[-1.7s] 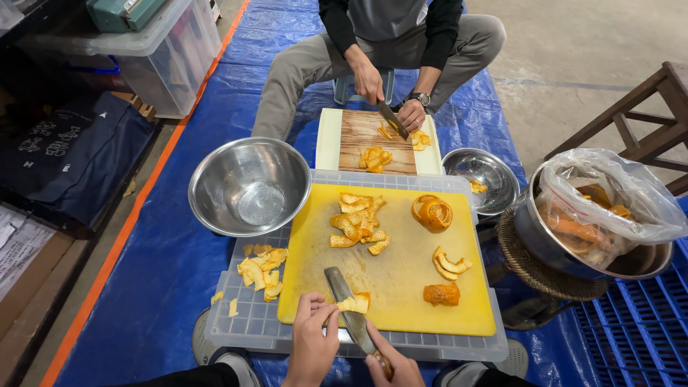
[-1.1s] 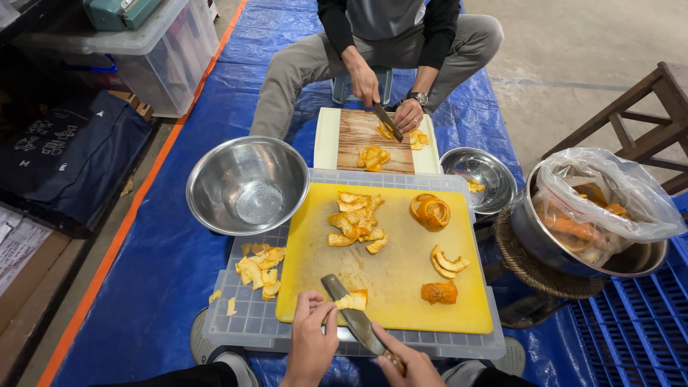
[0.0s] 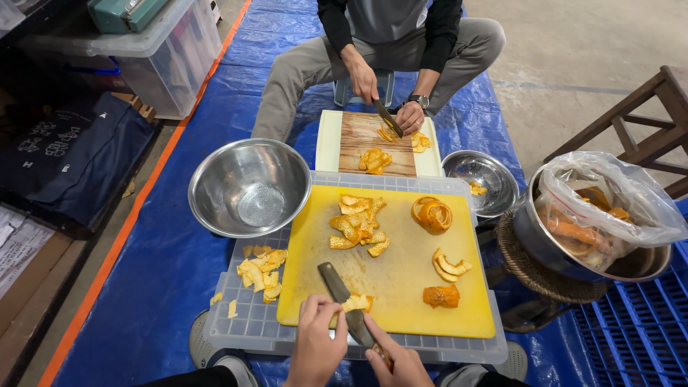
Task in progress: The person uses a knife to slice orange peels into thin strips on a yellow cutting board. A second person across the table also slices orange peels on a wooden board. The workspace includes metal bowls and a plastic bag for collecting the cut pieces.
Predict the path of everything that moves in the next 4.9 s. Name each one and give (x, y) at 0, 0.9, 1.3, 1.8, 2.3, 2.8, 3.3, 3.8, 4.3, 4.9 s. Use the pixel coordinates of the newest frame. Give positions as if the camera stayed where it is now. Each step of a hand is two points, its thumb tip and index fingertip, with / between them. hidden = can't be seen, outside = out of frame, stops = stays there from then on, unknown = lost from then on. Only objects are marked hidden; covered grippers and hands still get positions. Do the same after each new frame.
steel knife with wooden handle: (354, 315) (303, 318) (375, 309) (383, 314) (385, 316) (434, 300) (543, 297) (494, 298) (387, 311) (400, 307)
short orange peel piece: (360, 304) (355, 301) (355, 301) (356, 303) (358, 303) (365, 268) (368, 243) stops
pale pith slice: (351, 304) (297, 292) (278, 278) (284, 275) stops
oblong orange peel piece: (441, 296) (441, 296) (441, 296) (441, 296) (441, 296) (441, 296) (455, 295) (398, 282) (353, 292) (357, 289)
left hand: (342, 313)/(342, 308) (292, 312)/(290, 319) (274, 295)/(270, 294) (354, 310)/(352, 301) (355, 309)/(353, 297) (356, 272)/(357, 270) (447, 307)/(448, 291) (396, 288)/(397, 287) (353, 300)/(346, 297) (337, 302)/(349, 292)
right hand: (370, 354)/(366, 315) (331, 365)/(321, 326) (383, 350)/(387, 312) (392, 354)/(394, 324) (396, 353)/(397, 325) (436, 336)/(450, 307) (539, 333)/(559, 311) (494, 335)/(508, 304) (396, 356)/(404, 322) (406, 352)/(415, 319)

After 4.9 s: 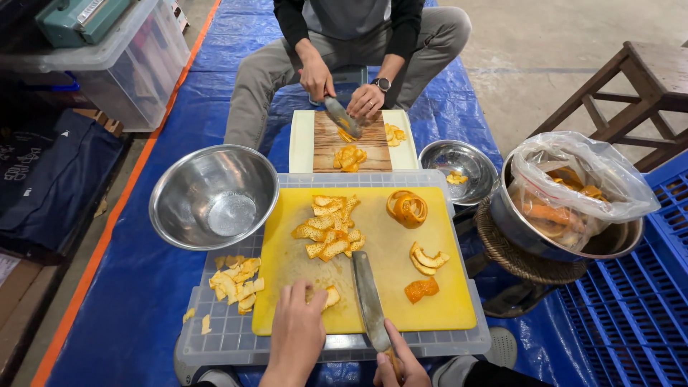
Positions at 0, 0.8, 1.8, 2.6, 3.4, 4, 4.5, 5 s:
steel knife with wooden handle: (372, 311) (368, 310) (358, 314) stops
left hand: (310, 312)/(321, 300) (330, 306)/(323, 303) (336, 308)/(332, 290) (338, 312)/(337, 292) (339, 313)/(337, 298) stops
right hand: (379, 356)/(388, 321) (378, 356)/(384, 318) (366, 357)/(372, 321) (366, 346)/(368, 312) (366, 356)/(369, 322) (368, 353)/(371, 317) stops

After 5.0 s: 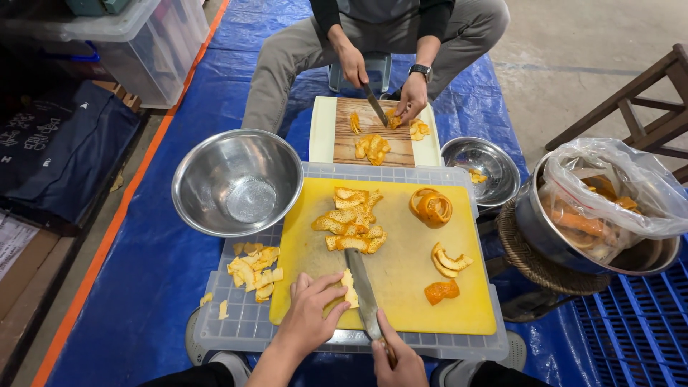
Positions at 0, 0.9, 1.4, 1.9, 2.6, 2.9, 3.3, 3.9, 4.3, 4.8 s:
steel knife with wooden handle: (367, 303) (363, 302) (363, 306) (360, 301) (372, 314) (375, 317) (367, 311) (358, 300) stops
narrow pale pith slice: hidden (350, 287) (349, 287) (348, 287) (346, 287) (344, 286) (345, 287) (344, 286) (340, 281) (330, 283)
left hand: (349, 304)/(348, 292) (351, 305)/(349, 292) (349, 302)/(348, 293) (348, 304)/(348, 294) (347, 304)/(343, 295) (347, 304)/(344, 302) (346, 303)/(346, 300) (344, 300)/(343, 304) (350, 290)/(333, 306) (333, 289)/(330, 310)
right hand: (377, 343)/(379, 308) (373, 343)/(376, 309) (375, 349)/(377, 312) (369, 342)/(372, 306) (393, 352)/(387, 316) (400, 357)/(391, 322) (386, 350)/(382, 313) (369, 341)/(370, 305) stops

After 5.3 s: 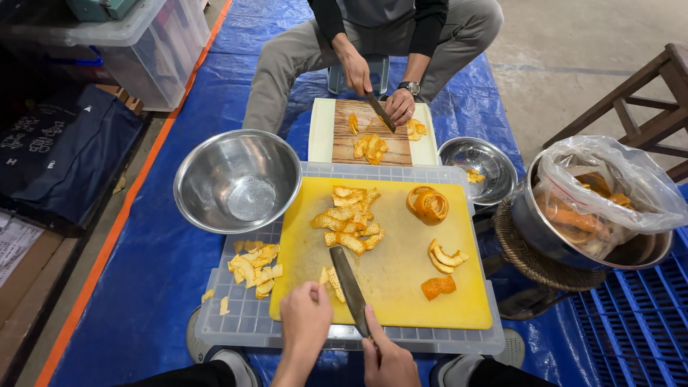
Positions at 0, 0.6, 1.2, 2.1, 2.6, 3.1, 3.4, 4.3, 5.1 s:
steel knife with wooden handle: (354, 299) (379, 288) (410, 287) (520, 286) (474, 289) (391, 302) (375, 307) (360, 312) (361, 309)
narrow pale pith slice: (324, 276) (240, 273) hidden hidden hidden hidden hidden hidden hidden
curved orange peel piece: (437, 287) (437, 287) (437, 287) (437, 287) (385, 291) (330, 293) (329, 288) (337, 290) (337, 289)
left hand: (322, 288)/(327, 304) (251, 268)/(251, 293) (273, 259)/(270, 248) (429, 291)/(419, 270) (380, 295)/(383, 295) (332, 289)/(320, 255) (337, 296)/(332, 285) (340, 304)/(337, 284) (337, 306)/(335, 285)
right hand: (367, 341)/(369, 305) (388, 334)/(396, 295) (412, 335)/(426, 297) (512, 333)/(540, 306) (473, 338)/(494, 300) (399, 353)/(410, 313) (385, 352)/(393, 317) (372, 357)/(375, 319) (370, 354)/(374, 318)

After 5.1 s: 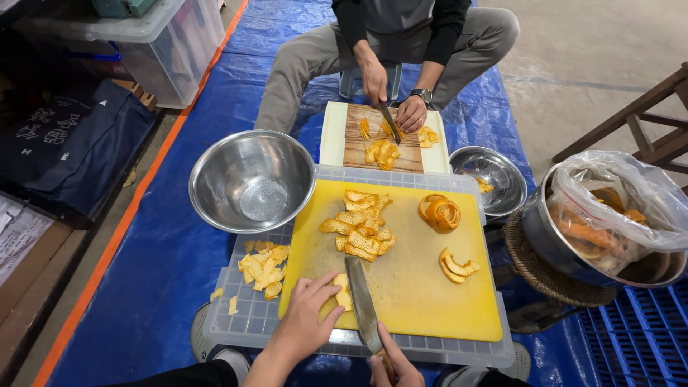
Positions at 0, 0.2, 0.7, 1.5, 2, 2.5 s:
curved orange peel piece: (343, 292) (343, 294) (352, 297) stops
left hand: (343, 309)/(341, 288) (350, 310)/(339, 301) (352, 298)/(352, 302) stops

